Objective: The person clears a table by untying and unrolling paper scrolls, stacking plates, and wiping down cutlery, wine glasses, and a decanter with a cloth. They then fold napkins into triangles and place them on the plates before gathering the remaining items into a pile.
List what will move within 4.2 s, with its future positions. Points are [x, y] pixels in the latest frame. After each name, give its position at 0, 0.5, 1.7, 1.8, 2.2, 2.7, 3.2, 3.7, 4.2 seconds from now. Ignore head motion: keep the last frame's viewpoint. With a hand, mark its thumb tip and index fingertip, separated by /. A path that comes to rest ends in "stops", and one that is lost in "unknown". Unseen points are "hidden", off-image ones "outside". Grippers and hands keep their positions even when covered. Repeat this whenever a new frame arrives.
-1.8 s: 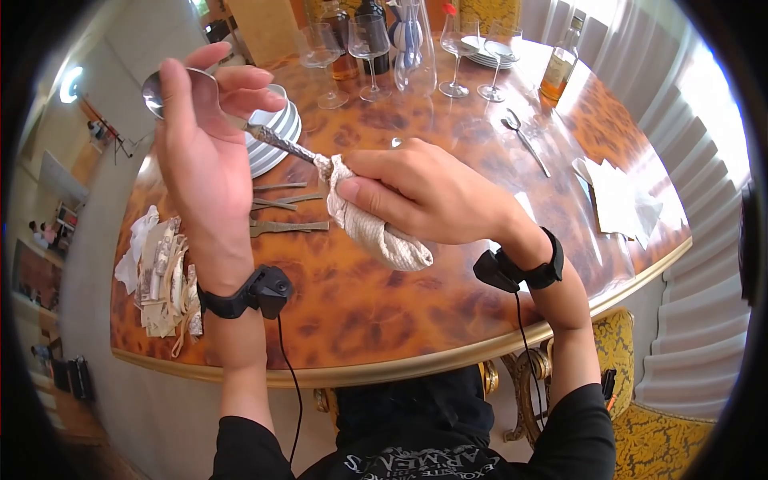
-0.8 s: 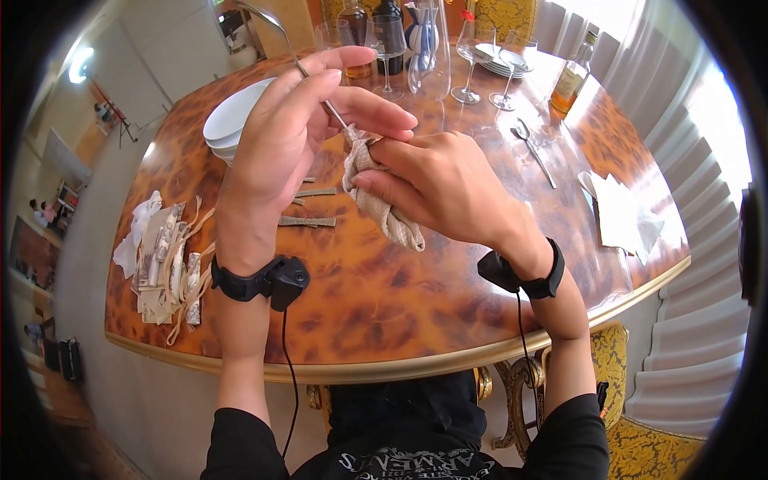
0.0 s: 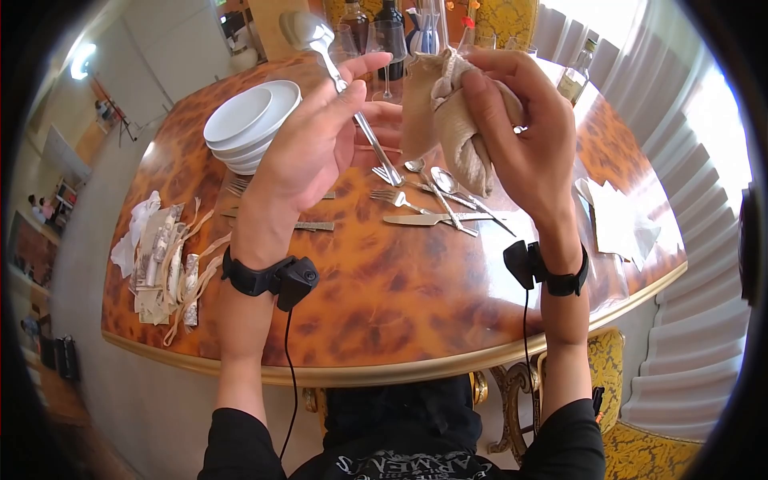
beige waffle-weave cloth: [454, 120] [384, 181] [468, 102] [493, 90] [452, 65] [505, 73] [517, 77] [485, 90] [461, 105]
silver spoon with patterned handle: [344, 91] [317, 82] [422, 161] [433, 159] [411, 161] [393, 121] [400, 120] [407, 113] [402, 105]
left hand: [358, 76]/[387, 66] [327, 61]/[365, 49] [421, 114]/[452, 164] [440, 130]/[469, 172] [431, 127]/[454, 160] [390, 89]/[443, 121] [398, 92]/[452, 127] [403, 94]/[439, 147] [399, 97]/[442, 131]
right hand: [469, 82]/[466, 67] [399, 204]/[406, 193] [484, 68]/[493, 60] [512, 55]/[518, 47] [445, 92]/[449, 81] [517, 61]/[519, 52] [530, 59]/[531, 50] [488, 69]/[491, 60] [449, 86]/[452, 78]

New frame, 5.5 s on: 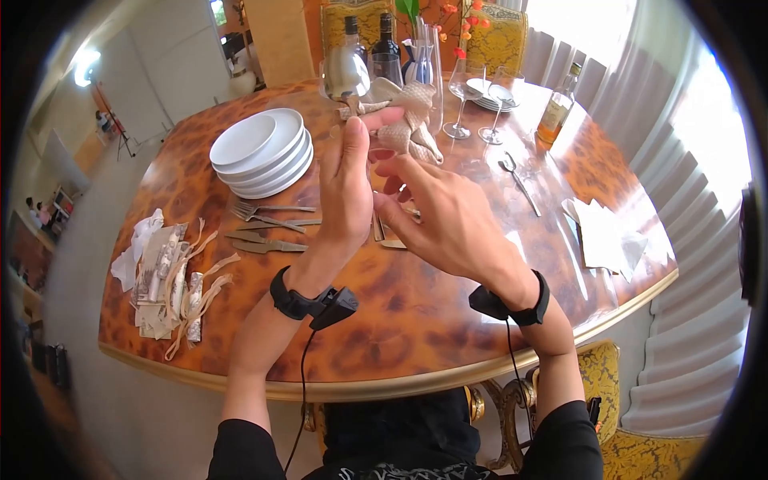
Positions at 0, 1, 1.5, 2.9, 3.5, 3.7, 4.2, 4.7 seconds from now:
beige waffle-weave cloth: [408, 120] [168, 129] [329, 99] [604, 132] [620, 152] [616, 160] [601, 148] [604, 83]
silver spoon with patterned handle: [362, 150] [550, 179] [533, 185] stops
large silver spoon: [449, 231] [449, 231] [449, 231] hidden hidden hidden hidden [473, 103]
left hand: [352, 117]/[401, 117] [138, 122]/[161, 97] [307, 104]/[290, 73] [438, 226]/[436, 222] [430, 238]/[447, 221] [427, 243]/[437, 215] [397, 204]/[388, 184] [461, 144]/[465, 155]
right hand: [390, 195]/[395, 176] [553, 192]/[556, 188] [411, 184]/[430, 115] [579, 150]/[585, 128] [623, 177]/[616, 180] [621, 183]/[612, 184] [603, 176]/[599, 158] [590, 95]/[600, 71]

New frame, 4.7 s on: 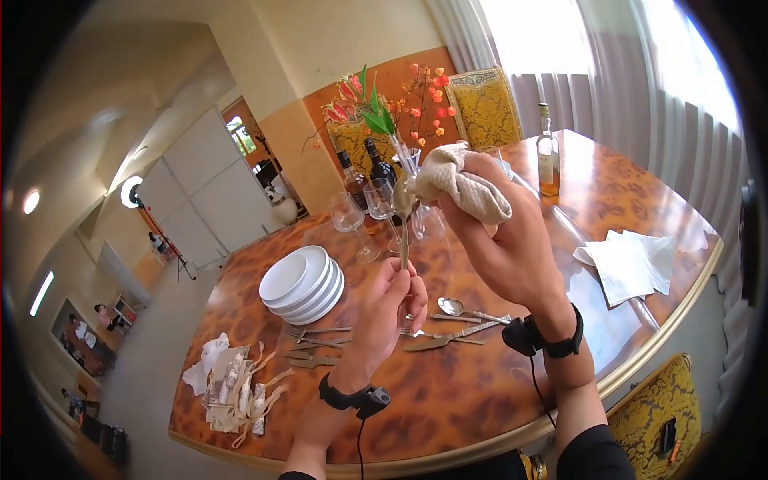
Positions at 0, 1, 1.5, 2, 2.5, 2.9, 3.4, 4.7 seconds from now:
beige waffle-weave cloth: [458, 184] [427, 188] [402, 173] [393, 198] [350, 231] [361, 261] [334, 261] [373, 270]
large silver spoon: [404, 234] [379, 257] [376, 274] [374, 269] [369, 280] [340, 248] [345, 280] [352, 262]
left hand: [404, 270]/[413, 276] [374, 278]/[392, 278] [379, 280]/[385, 286] [366, 277]/[389, 286] [358, 274]/[373, 271] [344, 264]/[354, 255] [339, 270]/[338, 249] [331, 261]/[348, 244]
right hand: [446, 207]/[450, 175] [416, 218]/[416, 191] [406, 215]/[403, 196] [396, 234]/[388, 212] [373, 265]/[357, 232] [376, 273]/[363, 252] [369, 297]/[342, 266] [372, 288]/[378, 280]

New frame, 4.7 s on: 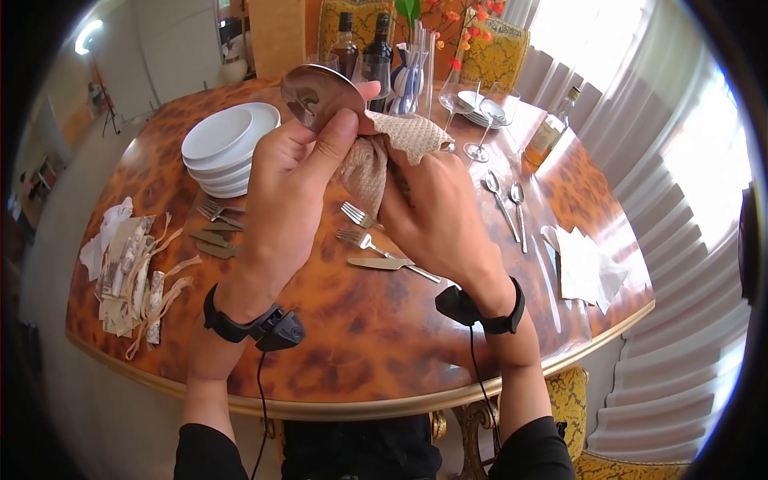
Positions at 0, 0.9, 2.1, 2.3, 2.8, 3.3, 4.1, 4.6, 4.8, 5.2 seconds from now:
beige waffle-weave cloth: [390, 150] [429, 115] [503, 104] [486, 110] [394, 106] [348, 130] [380, 122] [325, 143] [310, 148] [347, 210]
large silver spoon: [370, 125] [353, 157] [368, 162] [382, 167] [353, 197] [333, 217] [341, 155] [349, 109] [326, 122] [281, 151]
left hand: [345, 109]/[376, 96] [345, 142]/[370, 139] [355, 118]/[391, 177] [377, 129]/[403, 182] [334, 126]/[382, 142] [314, 100]/[350, 98] [362, 134]/[369, 131] [277, 102]/[333, 100] [258, 87]/[316, 95] [112, 96]/[138, 85]
right hand: [379, 175]/[392, 167] [421, 146]/[428, 134] [500, 114]/[517, 90] [487, 132]/[504, 100] [384, 161]/[366, 109] [352, 210]/[314, 187] [358, 209]/[344, 192] [353, 211]/[335, 194] [353, 211]/[334, 195] [375, 200]/[370, 195]

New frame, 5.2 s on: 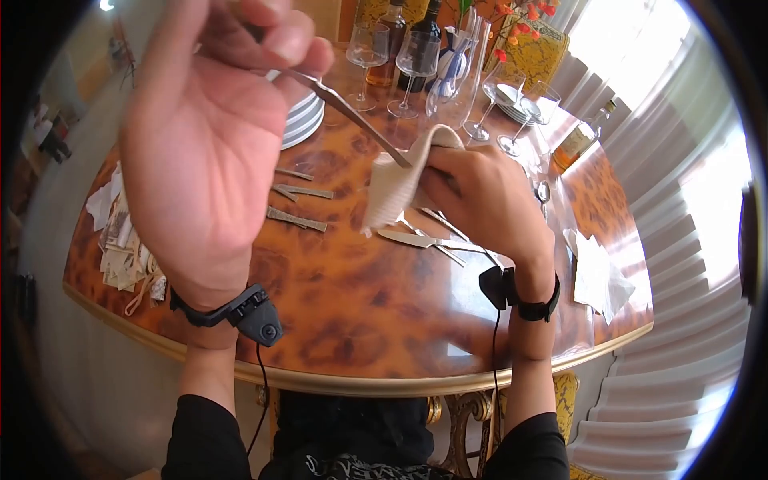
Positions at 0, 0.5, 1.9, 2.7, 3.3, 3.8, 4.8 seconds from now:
beige waffle-weave cloth: [403, 178] [371, 251] [597, 292] [570, 340] [613, 309] [545, 224] [465, 219]
silver spoon with patterned handle: [544, 204] [544, 204] [544, 204] [544, 204] [544, 204] [544, 208] [496, 178]
large silver spoon: [342, 106] [340, 162] [599, 248] [564, 300] [556, 303] stops
left hand: outside outside/[231, 98] [307, 169]/[299, 185] [388, 245]/[381, 237] [358, 255]/[352, 254] [278, 193]/[284, 211] [288, 209]/[287, 216]
right hand: [435, 171]/[428, 166] [379, 260]/[376, 265] [613, 273]/[596, 274] [579, 327]/[570, 337] [613, 288]/[611, 291] [543, 211]/[549, 219] [464, 229]/[472, 226]

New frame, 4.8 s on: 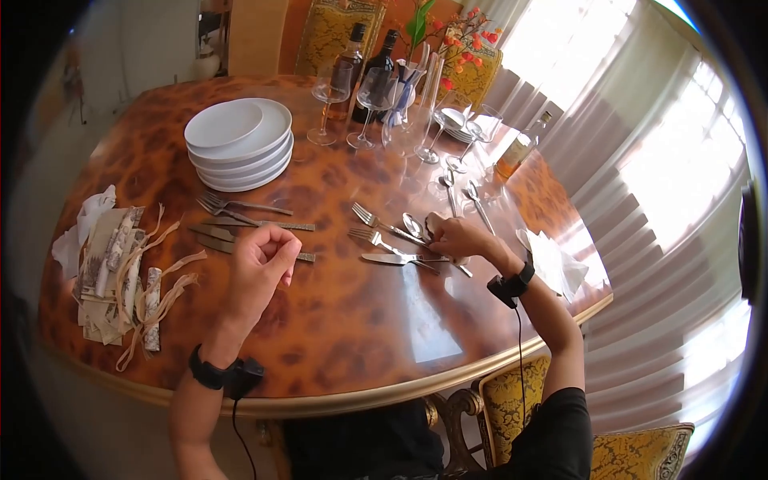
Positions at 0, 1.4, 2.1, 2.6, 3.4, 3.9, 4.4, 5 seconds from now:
beige waffle-weave cloth: [433, 234] [405, 222] [399, 231] [375, 258] [363, 280] [367, 347] [443, 317] [535, 289]
long silver spoon: [437, 246] [354, 256] [380, 247] [382, 232] [356, 260] [320, 279] [404, 302] [534, 268]
left hand: [298, 242]/[296, 248] [349, 264]/[347, 256] [366, 255]/[378, 271] [356, 263]/[363, 270] [344, 242]/[339, 213] [271, 205]/[304, 209] [386, 184]/[410, 211] [446, 193]/[449, 202]
right hand: [434, 243]/[440, 240] [371, 243]/[369, 235] [410, 223]/[416, 187] [377, 248]/[367, 249] [361, 271]/[361, 262] [363, 331]/[352, 348] [453, 319]/[435, 331] [533, 289]/[530, 291]

